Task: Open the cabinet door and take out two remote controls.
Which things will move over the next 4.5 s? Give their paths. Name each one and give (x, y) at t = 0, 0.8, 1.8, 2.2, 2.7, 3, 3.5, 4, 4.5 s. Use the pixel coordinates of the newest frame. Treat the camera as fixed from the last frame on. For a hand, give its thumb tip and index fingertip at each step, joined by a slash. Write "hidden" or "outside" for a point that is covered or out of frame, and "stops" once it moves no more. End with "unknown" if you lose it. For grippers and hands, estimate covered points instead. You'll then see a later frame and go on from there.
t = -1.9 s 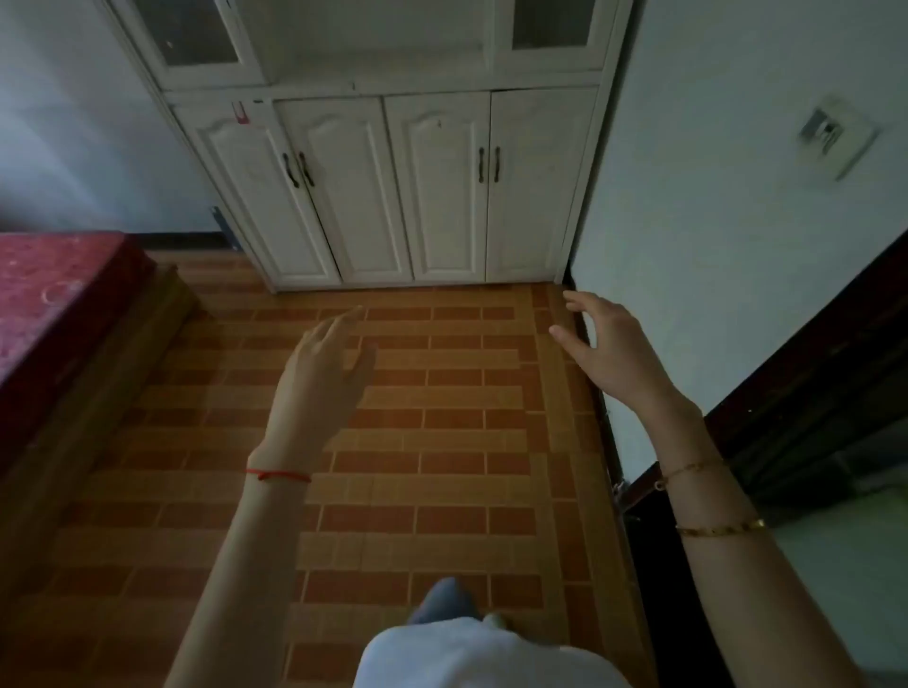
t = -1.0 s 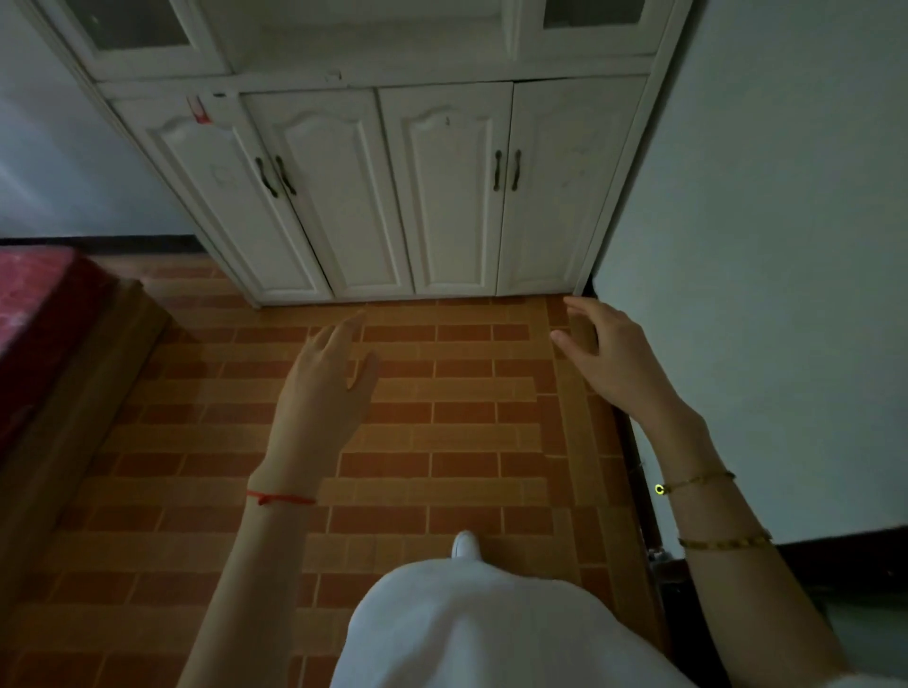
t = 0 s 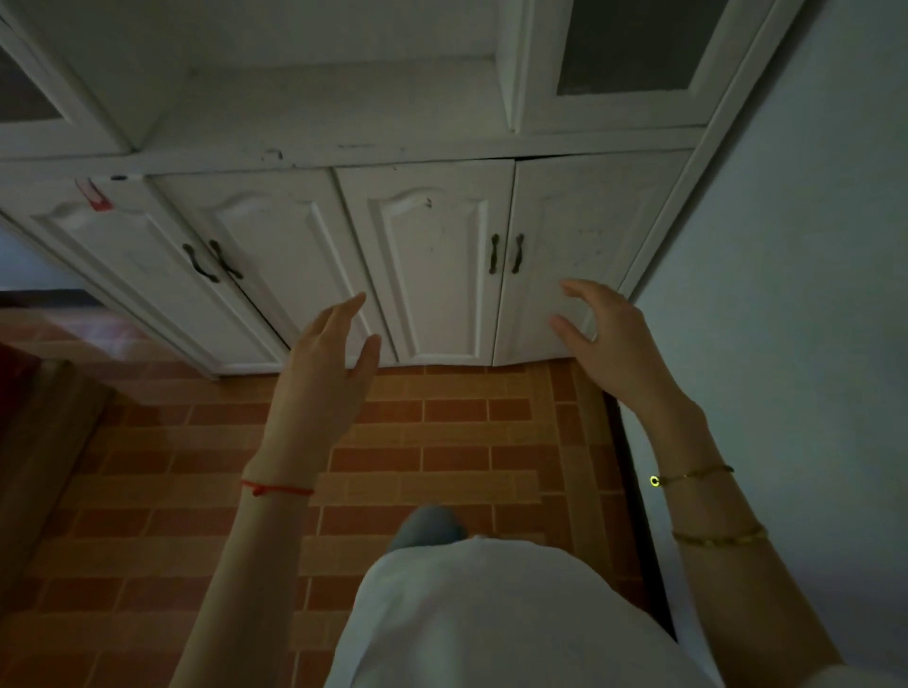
white cabinet door with glass panel and stickers: (636, 54) (636, 54) (636, 54) (636, 54) (636, 54) outside outside outside outside
left hand: (376, 336)/(363, 291) (398, 152)/(398, 126) outside outside outside outside outside outside outside
right hand: (553, 316)/(564, 279) (498, 157)/(515, 142) outside outside outside outside outside outside outside

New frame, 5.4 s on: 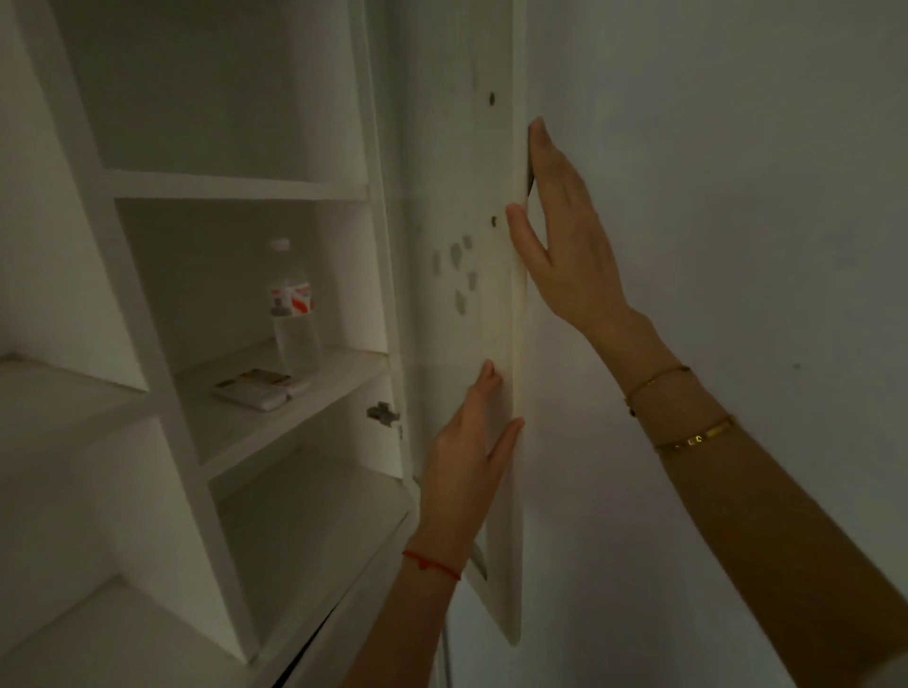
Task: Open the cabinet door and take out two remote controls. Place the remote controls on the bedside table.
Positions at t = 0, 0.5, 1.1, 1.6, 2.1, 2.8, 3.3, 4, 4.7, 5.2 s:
white cabinet door with glass panel and stickers: (454, 248) (478, 245) (473, 243) (448, 299) stops
white remote with display screen: (250, 393) (250, 393) (250, 393) (250, 393) (250, 393) (251, 390) (264, 383) (321, 417) (445, 592) outside
white remote with colored buttons: (277, 382) (277, 382) (277, 382) (277, 382) (277, 382) (275, 378) (278, 376) (333, 398) (443, 557) outside
left hand: (522, 421)/(493, 368) (571, 396)/(563, 353) (585, 383)/(581, 347) (513, 373)/(499, 342) (343, 395)/(319, 367) (250, 381)/(214, 404) (259, 379)/(266, 394) (333, 426)/(318, 428) (476, 599)/(448, 609) outside
right hand: (516, 200)/(546, 135) (598, 198)/(615, 146) (617, 198)/(629, 153) (534, 248)/(528, 216) (383, 315)/(374, 294) (278, 361)/(308, 378) (276, 366)/(319, 375) (359, 407)/(344, 410) (487, 566)/(461, 565) outside

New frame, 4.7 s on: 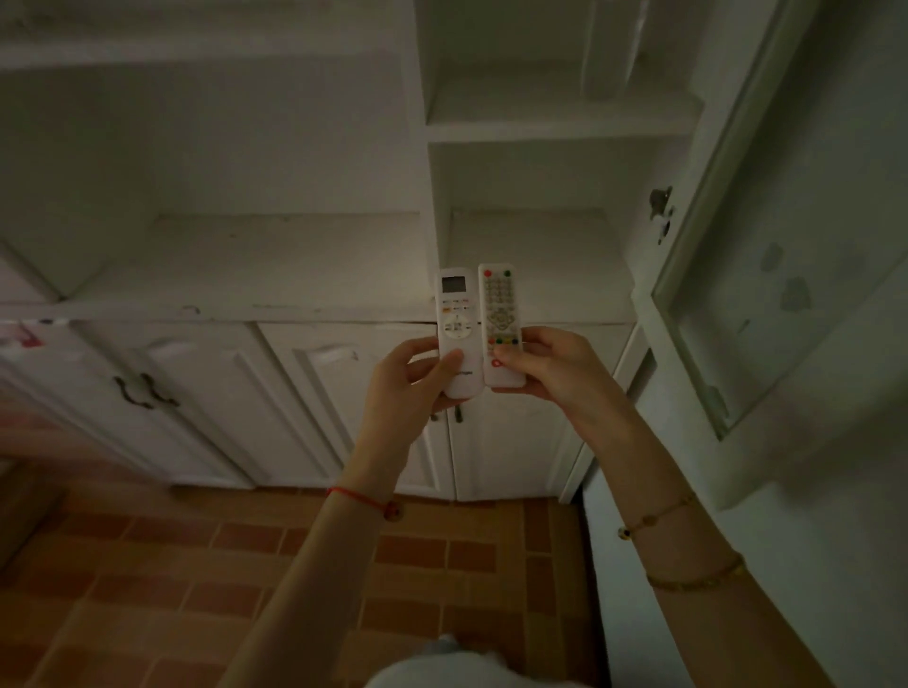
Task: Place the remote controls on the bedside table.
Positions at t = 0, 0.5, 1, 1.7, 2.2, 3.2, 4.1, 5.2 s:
white remote with display screen: (457, 332) (385, 427) (202, 526) outside outside hidden hidden hidden
white remote with colored buttons: (501, 325) (431, 416) (258, 493) outside outside hidden hidden hidden
left hand: (457, 353)/(450, 344) (386, 458)/(382, 443) (215, 552)/(208, 537) outside outside unknown
right hand: (496, 351)/(494, 337) (427, 445)/(429, 422) (265, 527)/(262, 501) outside outside unknown

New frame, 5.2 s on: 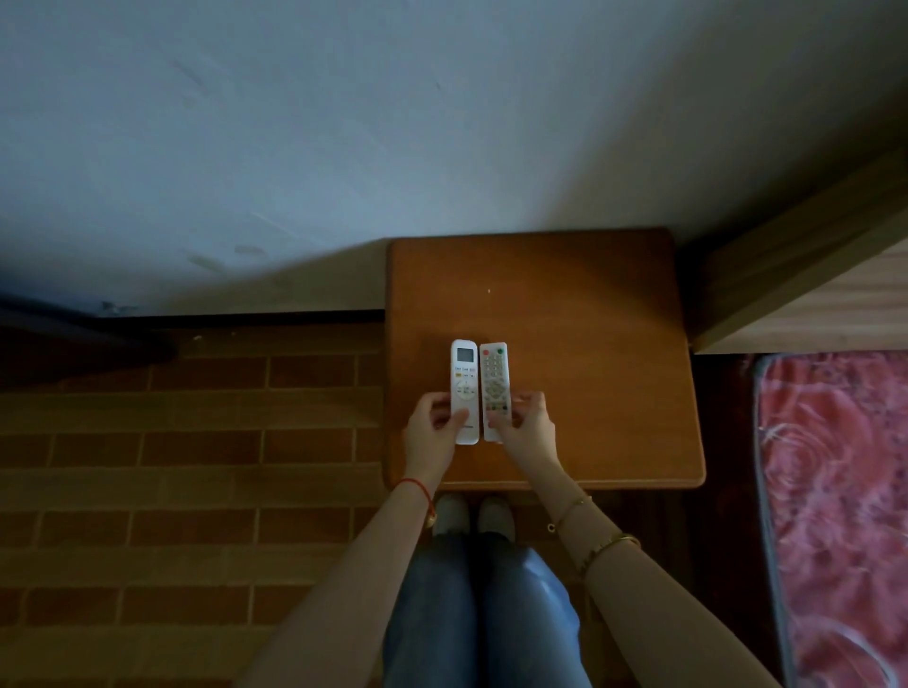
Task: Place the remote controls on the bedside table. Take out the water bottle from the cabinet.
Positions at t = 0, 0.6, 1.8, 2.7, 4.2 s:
white remote with display screen: (465, 392) (461, 397) (446, 440) (446, 440) hidden
white remote with colored buttons: (495, 392) (490, 397) outside hidden hidden
right hand: (495, 413)/(514, 397) (488, 422)/(506, 402) outside/(683, 537) unknown

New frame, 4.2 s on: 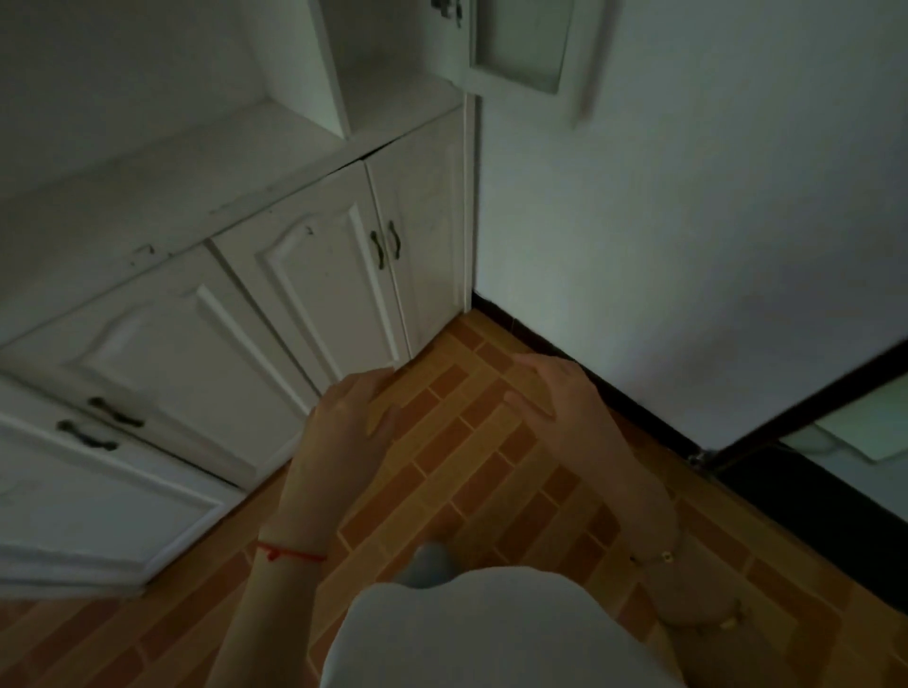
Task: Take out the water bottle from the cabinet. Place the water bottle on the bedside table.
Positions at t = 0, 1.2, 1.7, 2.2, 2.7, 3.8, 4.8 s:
clear water bottle with red and white label: hidden outside outside outside outside outside (298, 203)
left hand: (396, 407)/(393, 372) (416, 61)/(408, 41) outside outside outside (353, 27)/outside (371, 216)/(325, 217)
right hand: (508, 389)/(514, 352) (467, 61)/(465, 48) outside outside outside outside (310, 122)/(269, 116)

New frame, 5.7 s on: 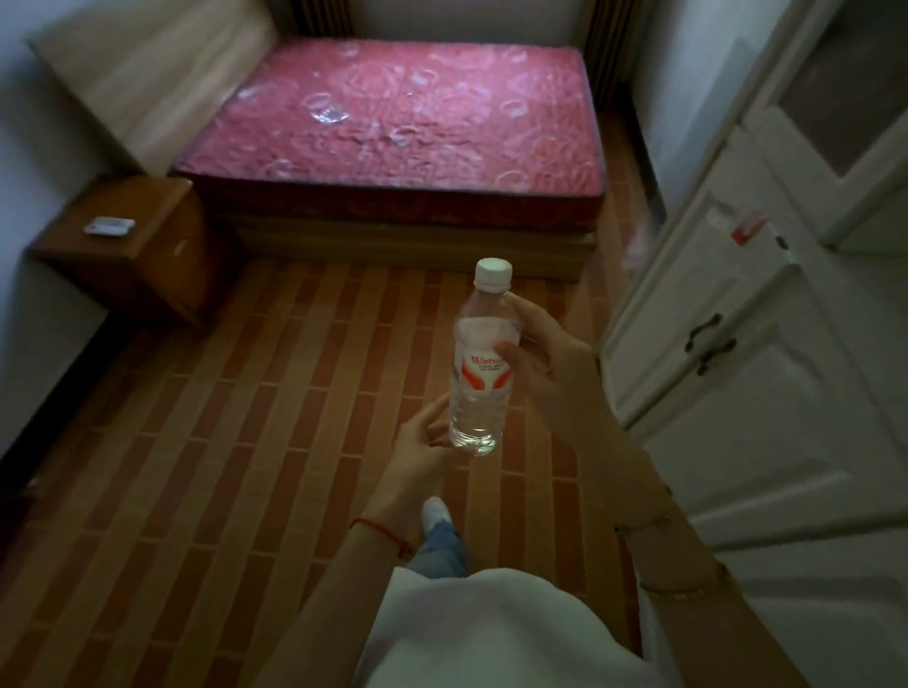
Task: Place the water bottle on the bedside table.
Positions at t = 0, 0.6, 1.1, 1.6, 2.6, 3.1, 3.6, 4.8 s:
clear water bottle with red and white label: (484, 363) (323, 194) (221, 90) (124, 65) (44, 54) (74, 135) (99, 174) (62, 110)
left hand: (479, 455)/(468, 395) (344, 264)/(329, 228) (250, 144)/(232, 129) (160, 105)/(137, 109) (82, 90)/(73, 103) (106, 159)/(106, 170) (126, 191)/(125, 200) (57, 121)/(43, 126)
right hand: (497, 340)/(506, 291) (321, 164)/(320, 134) (217, 60)/(205, 38) (113, 33)/(99, 15) (27, 22)/(14, 12) (59, 110)/(46, 105) (91, 155)/(76, 148) (78, 95)/(70, 90)

